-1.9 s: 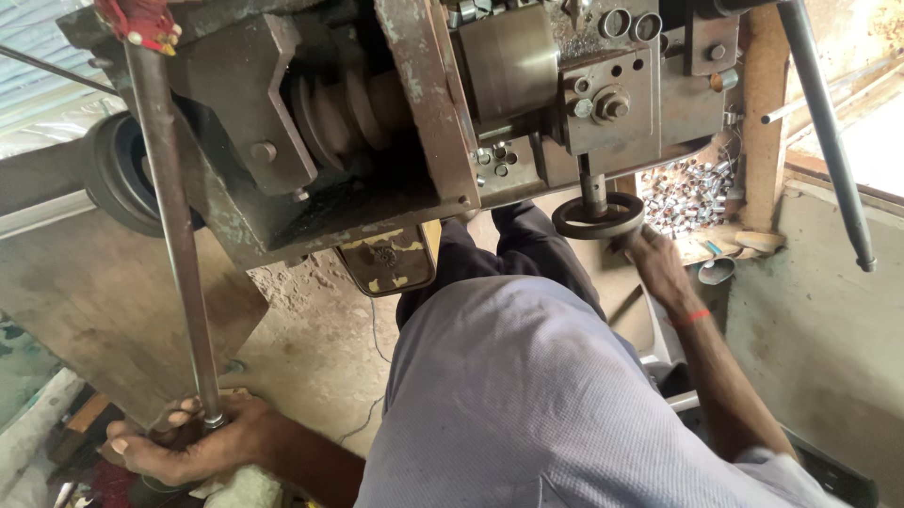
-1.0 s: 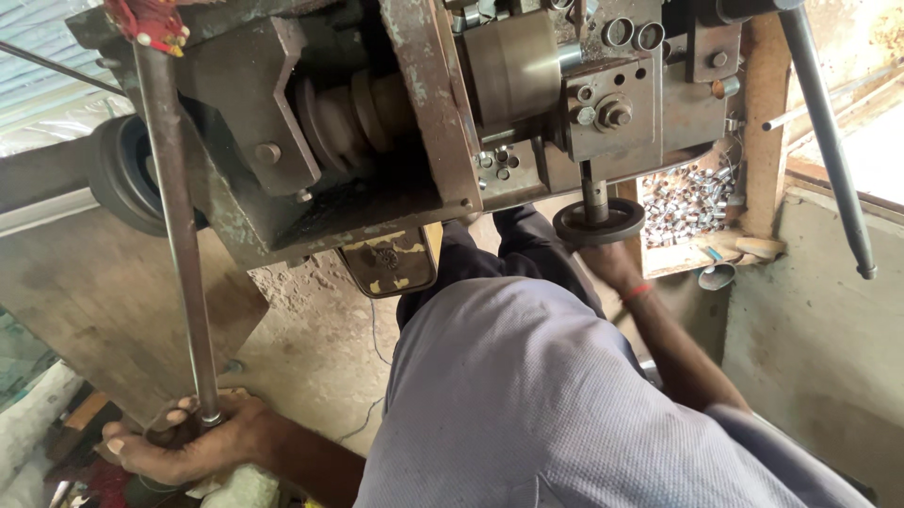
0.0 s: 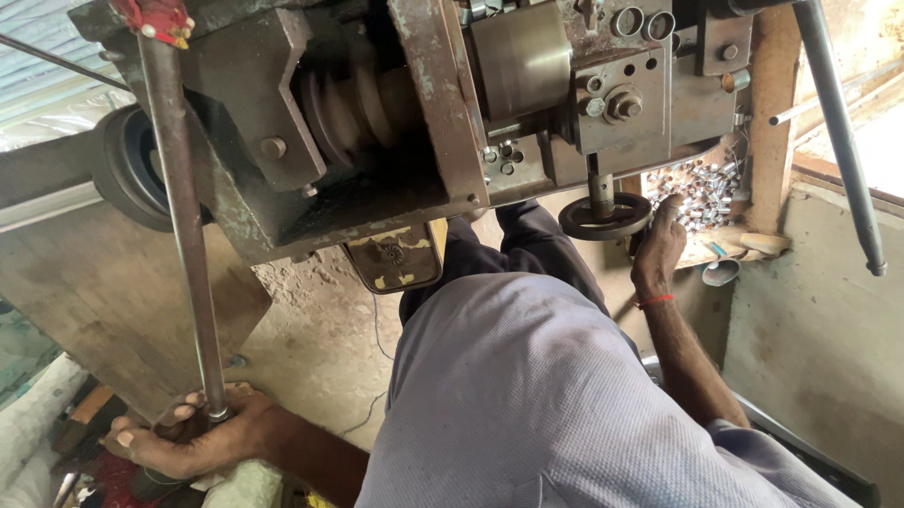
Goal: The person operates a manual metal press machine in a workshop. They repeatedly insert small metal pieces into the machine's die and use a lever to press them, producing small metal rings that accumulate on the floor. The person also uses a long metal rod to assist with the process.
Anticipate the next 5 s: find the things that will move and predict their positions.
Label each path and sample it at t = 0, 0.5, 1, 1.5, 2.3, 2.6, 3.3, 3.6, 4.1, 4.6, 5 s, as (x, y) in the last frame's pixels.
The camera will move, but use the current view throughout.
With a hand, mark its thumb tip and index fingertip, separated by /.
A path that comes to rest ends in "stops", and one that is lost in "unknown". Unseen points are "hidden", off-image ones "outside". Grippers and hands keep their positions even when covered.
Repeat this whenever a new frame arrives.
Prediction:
left hand: (213, 379)/(122, 433) (182, 399)/(126, 438) (201, 392)/(139, 437) (217, 384)/(127, 436) (185, 398)/(138, 433) (185, 396)/(133, 437) (192, 402)/(137, 438) (186, 391)/(119, 435) (167, 406)/(127, 426) (183, 396)/(136, 428) (191, 388)/(134, 431)
right hand: (683, 197)/(645, 237) (629, 222)/(622, 233) (586, 218)/(592, 214) (577, 233)/(571, 241) (685, 201)/(650, 242) (657, 207)/(627, 239) (571, 228)/(569, 215) (556, 233)/(570, 231) (583, 242)/(569, 255) (682, 204)/(633, 238) (682, 198)/(645, 239)

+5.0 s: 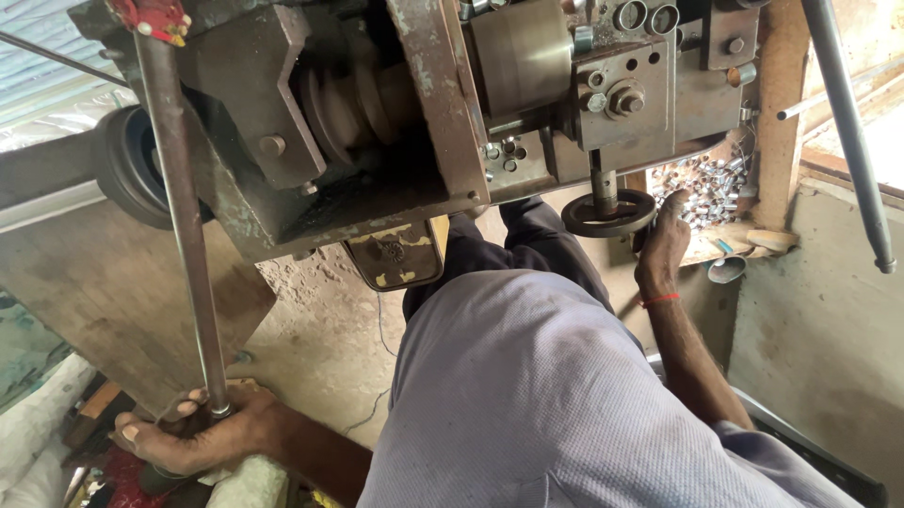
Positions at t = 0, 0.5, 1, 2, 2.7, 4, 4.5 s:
left hand: (195, 385)/(140, 427) (193, 390)/(133, 429) (197, 390)/(140, 435) (177, 409)/(144, 424) (179, 399)/(135, 425) stops
right hand: (689, 194)/(650, 236) (632, 222)/(621, 228) (584, 219)/(588, 220) (685, 200)/(630, 220) (566, 220)/(573, 235) (582, 234)/(575, 252) (688, 199)/(637, 226)

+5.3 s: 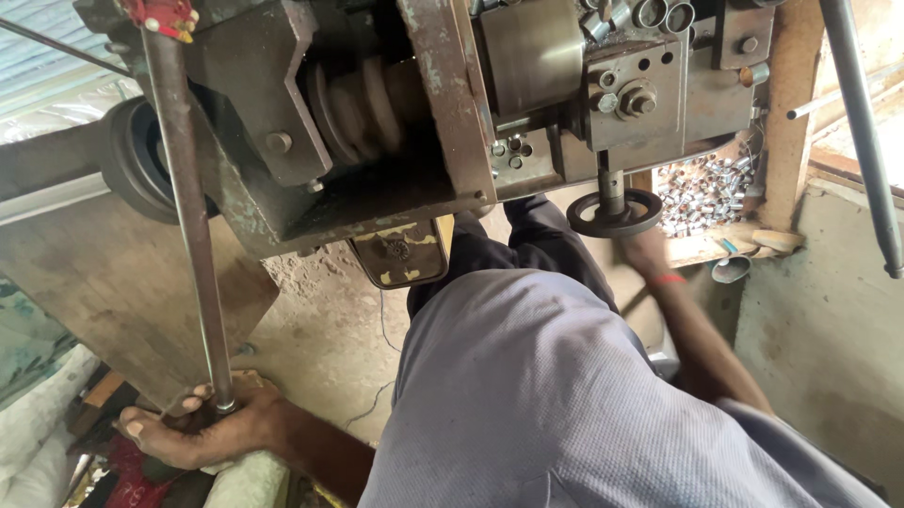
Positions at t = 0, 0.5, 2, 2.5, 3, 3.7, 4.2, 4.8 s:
left hand: (194, 387)/(150, 421) (212, 384)/(157, 427) (228, 367)/(146, 418) (217, 370)/(148, 419) (206, 383)/(148, 428) (200, 381)/(139, 421) (196, 382)/(145, 420) (191, 388)/(143, 419)
right hand: (616, 209)/(613, 220) (615, 221)/(598, 213) (697, 197)/(659, 237) (589, 221)/(589, 216) (613, 223)/(604, 208) (588, 234)/(580, 247) (690, 201)/(643, 235) (667, 207)/(627, 232)

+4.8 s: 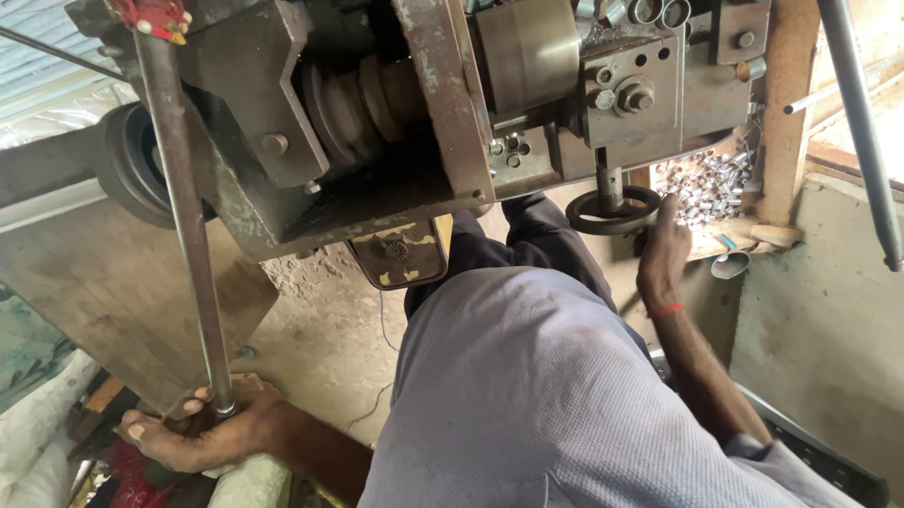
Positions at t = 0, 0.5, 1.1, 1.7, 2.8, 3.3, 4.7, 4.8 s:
long steel lever with red cloth: (191, 222) (179, 219) (186, 220) (182, 218) (174, 213) (191, 215) (176, 213) (176, 214)
left hand: (190, 391)/(141, 424) (150, 425)/(115, 436) (175, 393)/(130, 424) (175, 392)/(131, 425) (172, 405)/(135, 416) (215, 383)/(150, 428) (177, 384)/(135, 417) (172, 386)/(124, 417)
right hand: (667, 201)/(627, 227) (633, 229)/(618, 238) (584, 243)/(576, 236) (668, 200)/(629, 198) (605, 203)/(603, 209) (612, 214)/(602, 202) (685, 187)/(632, 207) (687, 185)/(632, 208)

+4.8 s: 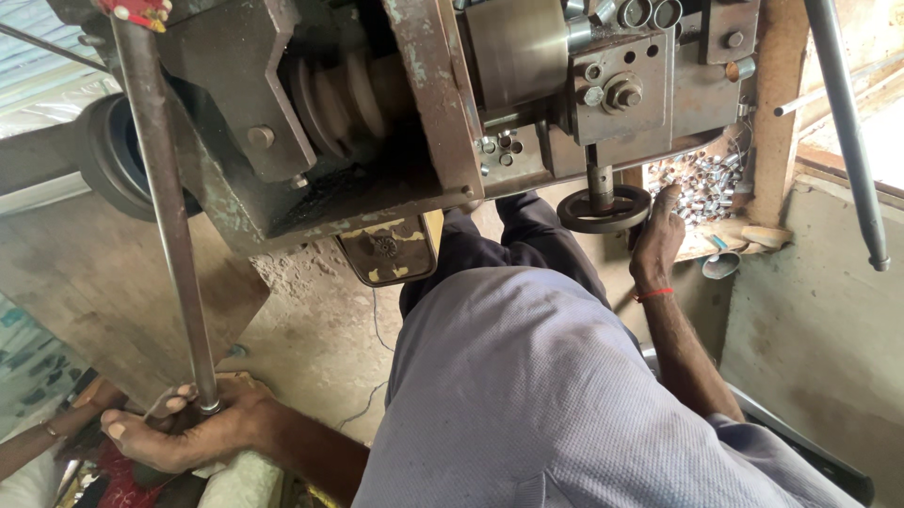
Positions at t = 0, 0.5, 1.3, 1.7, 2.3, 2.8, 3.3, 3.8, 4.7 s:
left hand: (167, 389)/(118, 421) (174, 390)/(130, 426) (183, 387)/(121, 430) (192, 385)/(130, 426) (174, 389)/(126, 426) (197, 374)/(123, 427) (178, 388)/(117, 432) (195, 382)/(129, 431) (172, 384)/(125, 426)
right hand: (680, 188)/(626, 210) (572, 214)/(574, 215) (562, 238)/(559, 254) (567, 236)/(565, 247) (680, 195)/(630, 217) (633, 212)/(605, 239) (599, 239)/(589, 245) (567, 248)/(569, 257) (680, 198)/(629, 217)

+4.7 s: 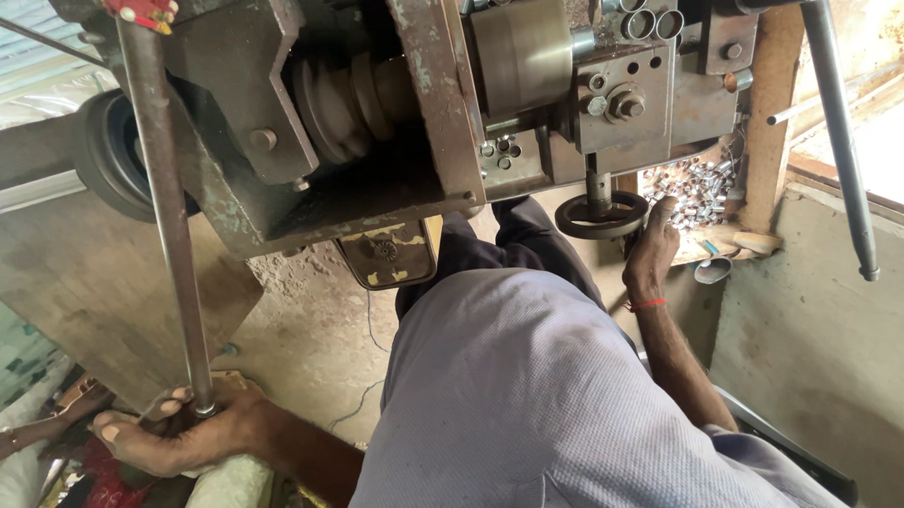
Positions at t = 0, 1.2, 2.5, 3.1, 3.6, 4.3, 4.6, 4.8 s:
left hand: (162, 382)/(114, 424) (188, 390)/(121, 441) (161, 402)/(120, 421) (183, 392)/(128, 426) (157, 397)/(106, 428) (180, 396)/(116, 432) (201, 385)/(122, 427) (197, 382)/(129, 425)
right hand: (675, 201)/(624, 218) (592, 224)/(584, 221) (676, 200)/(625, 217) (593, 233)/(582, 246) (571, 247)/(566, 246) (607, 216)/(601, 207) (635, 217)/(607, 233) (671, 204)/(623, 206)

